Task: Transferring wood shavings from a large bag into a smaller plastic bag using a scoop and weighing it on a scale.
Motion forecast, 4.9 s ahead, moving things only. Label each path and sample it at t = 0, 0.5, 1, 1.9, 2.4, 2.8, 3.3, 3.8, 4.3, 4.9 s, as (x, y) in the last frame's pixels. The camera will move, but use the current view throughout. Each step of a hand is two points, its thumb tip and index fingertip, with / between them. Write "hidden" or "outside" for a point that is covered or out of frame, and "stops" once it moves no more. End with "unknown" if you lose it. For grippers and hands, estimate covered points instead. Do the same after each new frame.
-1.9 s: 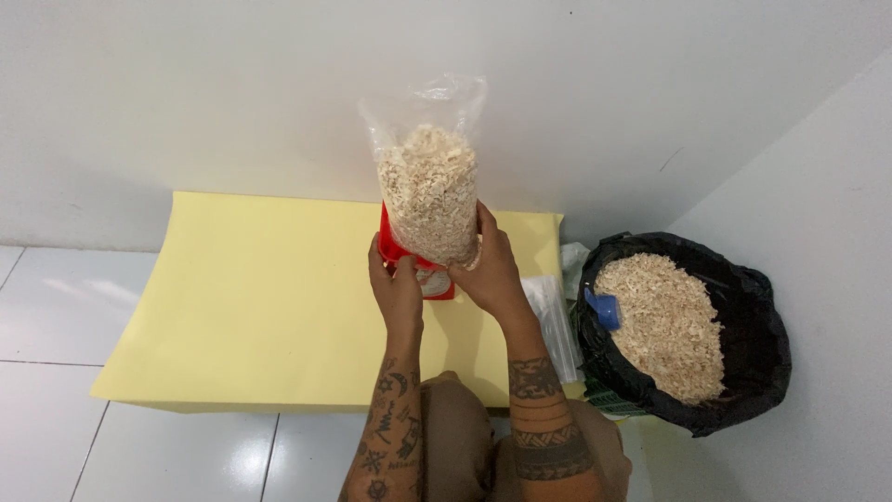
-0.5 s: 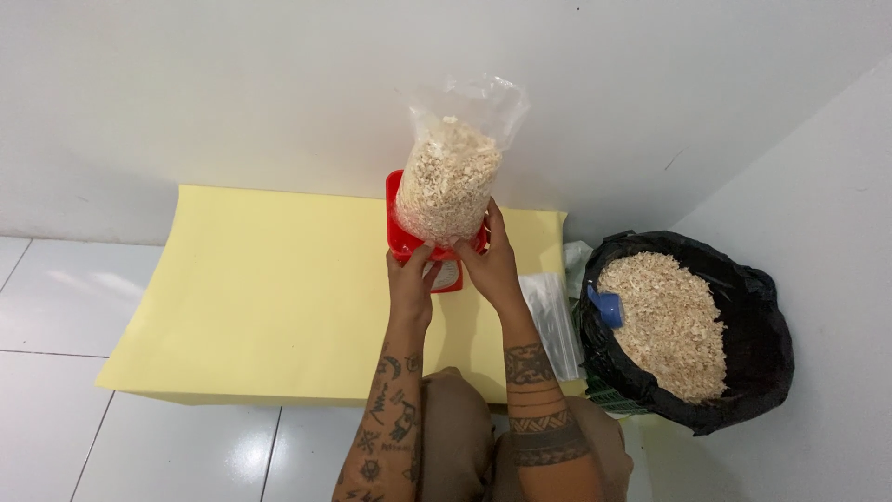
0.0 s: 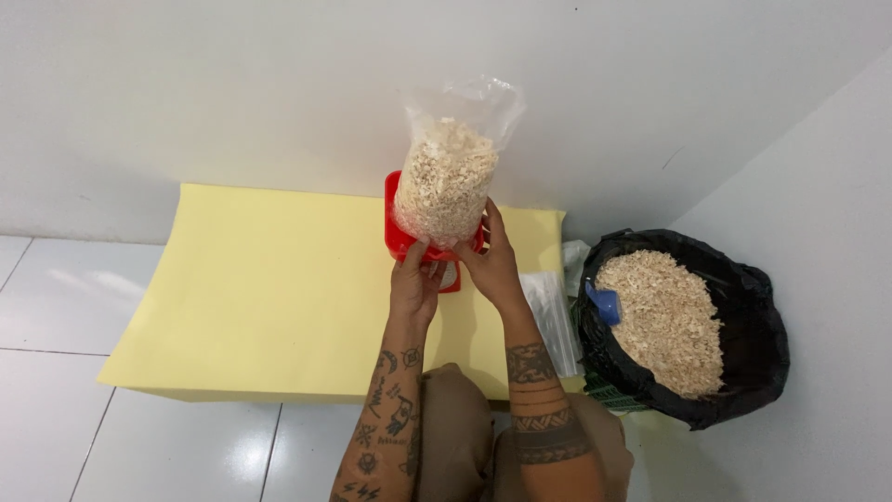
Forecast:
left hand: (428, 236)/(417, 231) (419, 238)/(412, 238) (466, 262)/(447, 273) (457, 266)/(472, 277) (382, 329)/(457, 292) (330, 366)/(389, 308) (402, 261)/(404, 262) (418, 259)/(424, 233) (427, 273)/(426, 236) (418, 263)/(392, 240)
right hand: (447, 238)/(483, 193) (446, 249)/(476, 205) (484, 250)/(523, 205) (621, 224)/(595, 232) (632, 331)/(553, 279) (646, 234)/(645, 270) (632, 227)/(621, 257) (600, 244)/(595, 219) (556, 254)/(522, 258) (452, 245)/(496, 205)

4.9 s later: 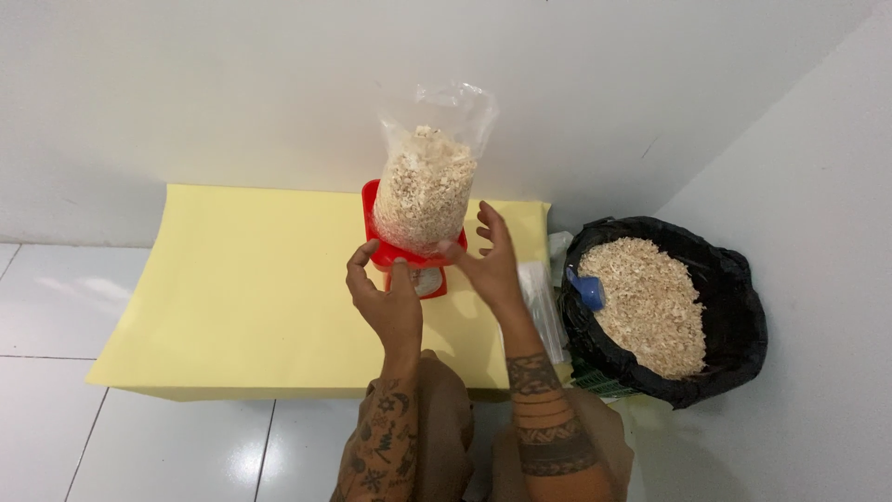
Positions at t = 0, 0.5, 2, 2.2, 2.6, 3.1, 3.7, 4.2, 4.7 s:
clear plastic bag of wood shavings: (425, 183) (420, 180) (552, 168) (565, 175) (567, 200) (499, 240) (480, 245) (537, 288) (518, 316)
left hand: (405, 265)/(378, 243) (410, 263)/(364, 245) (390, 245)/(377, 249) (379, 240)/(370, 247) (346, 250)/(316, 248) (528, 323)/(465, 236) (504, 312)/(458, 243) (535, 357)/(500, 259) (512, 373)/(497, 291)
right hand: (439, 246)/(483, 204) (394, 246)/(434, 198) (522, 221)/(553, 198) (537, 230)/(565, 207) (551, 262)/(572, 218) (520, 311)/(531, 243) (644, 254)/(654, 233) (643, 245)/(591, 250) (554, 296)/(558, 307)

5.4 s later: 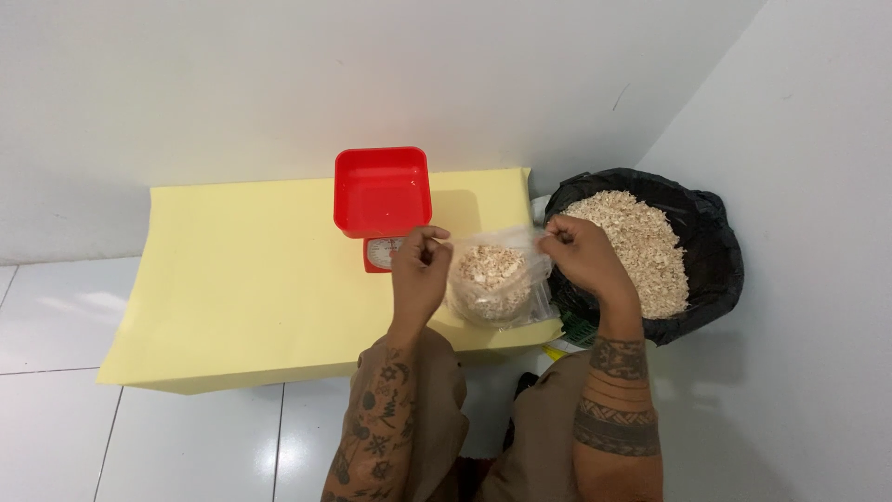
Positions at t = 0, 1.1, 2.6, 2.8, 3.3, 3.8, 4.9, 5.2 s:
blue plastic scoop: hidden hidden hidden hidden hidden (551, 241) (599, 236) (597, 240)
left hand: (446, 250)/(448, 238) (500, 304)/(485, 286) (476, 297)/(476, 296) (473, 298)/(472, 297) (468, 298)/(470, 296) (469, 296)/(470, 294) (475, 290)/(479, 287) (475, 289)/(479, 286)
right hand: (545, 242)/(549, 252) (521, 223)/(526, 224) (514, 225)/(515, 217) (525, 222)/(527, 219) (545, 202)/(543, 196) (542, 245)/(540, 222) (608, 243)/(607, 237) (606, 254)/(604, 246)

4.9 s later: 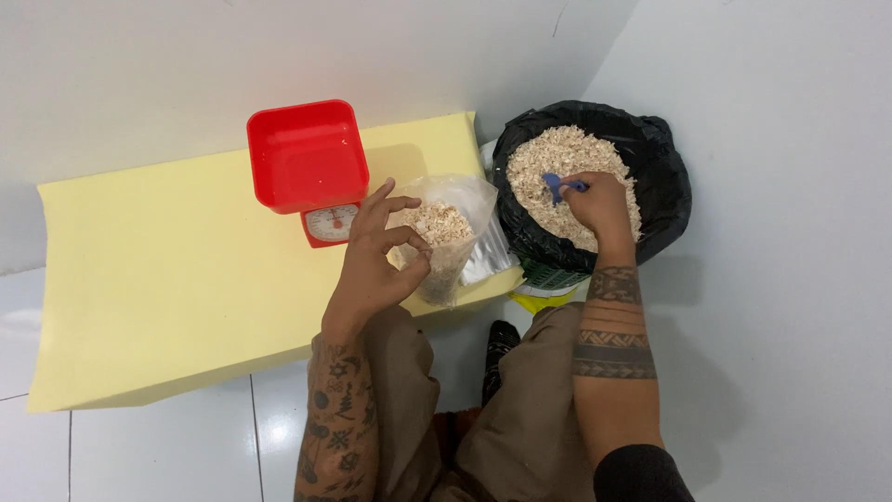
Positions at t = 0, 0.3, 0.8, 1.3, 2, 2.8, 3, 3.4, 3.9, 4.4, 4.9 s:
clear plastic bag of wood shavings: (443, 234) (445, 233) (447, 232) (448, 231) (444, 234) (441, 238) (444, 239) (441, 238) (437, 238) (429, 244) (414, 257)
blue plastic scoop: (556, 185) (555, 190) (552, 189) (563, 179) (576, 173) (588, 170) (591, 169) (580, 152) (465, 186) (425, 201) (420, 214)
left hand: (425, 260)/(428, 256) (425, 258)/(429, 255) (428, 259)/(432, 255) (428, 258)/(431, 254) (430, 252)/(431, 250) (428, 248)/(429, 244) (429, 244)/(428, 238) (434, 246)/(432, 242) (427, 246)/(425, 243) (413, 248)/(413, 245) (399, 240)/(400, 239)
right hand: (564, 192)/(563, 185) (565, 203)/(562, 196) (566, 187)/(556, 190) (596, 185)/(603, 170) (607, 189)/(603, 171) (616, 187)/(617, 169) (620, 187)/(615, 168) (610, 176)/(603, 155) (507, 209)/(484, 185) (469, 209)/(444, 202) (442, 216)/(447, 209)

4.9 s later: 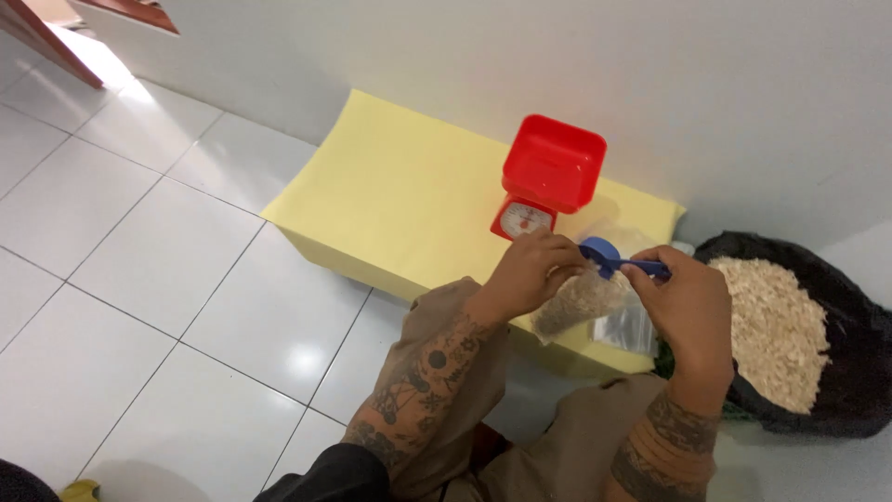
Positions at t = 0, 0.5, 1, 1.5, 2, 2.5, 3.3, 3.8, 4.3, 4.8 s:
blue plastic scoop: (606, 258) (598, 260) (605, 270) (590, 271) (612, 262) (602, 264) (608, 240) (599, 255) (583, 269) (585, 271)
left hand: (583, 267)/(583, 267) (569, 287)/(569, 283) (567, 288)/(569, 282) (560, 288)/(559, 278) (564, 290)/(566, 291) (563, 291)/(566, 286) stops
right hand: (628, 271)/(632, 268) (625, 264)/(630, 253) (619, 264)/(614, 258) (606, 256)/(604, 259) (638, 253)/(627, 254) (622, 253)/(614, 252) (630, 249)/(617, 248) (626, 255)/(617, 253) (599, 262)/(600, 260) (599, 261)/(595, 261)

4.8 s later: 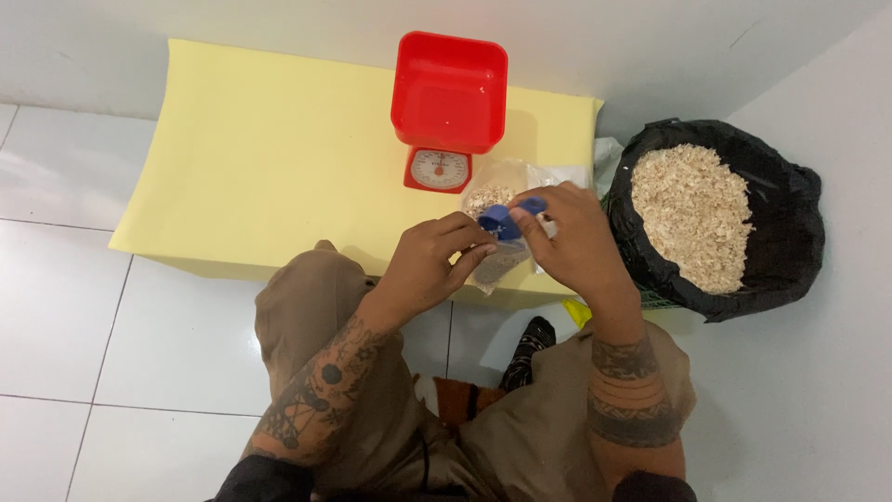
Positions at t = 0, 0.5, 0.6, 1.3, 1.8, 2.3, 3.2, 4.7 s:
clear plastic bag of wood shavings: (499, 234) (499, 235) (499, 233) (492, 229) (494, 208) (481, 212) (499, 222) (494, 226)
blue plastic scoop: (503, 220) (504, 216) (505, 215) (508, 200) (506, 202) (505, 216) (501, 191) (500, 198)
left hand: (488, 245)/(492, 239) (488, 243)/(493, 241) (490, 245)/(491, 240) (484, 241)/(485, 231) (499, 247)/(498, 224) (493, 256)/(499, 239) (494, 267)/(501, 263) (483, 260)/(495, 256)
right hand: (515, 205)/(512, 205) (516, 201)/(513, 202) (514, 200)/(517, 200) (523, 185)/(522, 184) (522, 185)/(520, 186) (521, 207)/(521, 197) (518, 194)/(513, 196) (518, 204)/(511, 205)

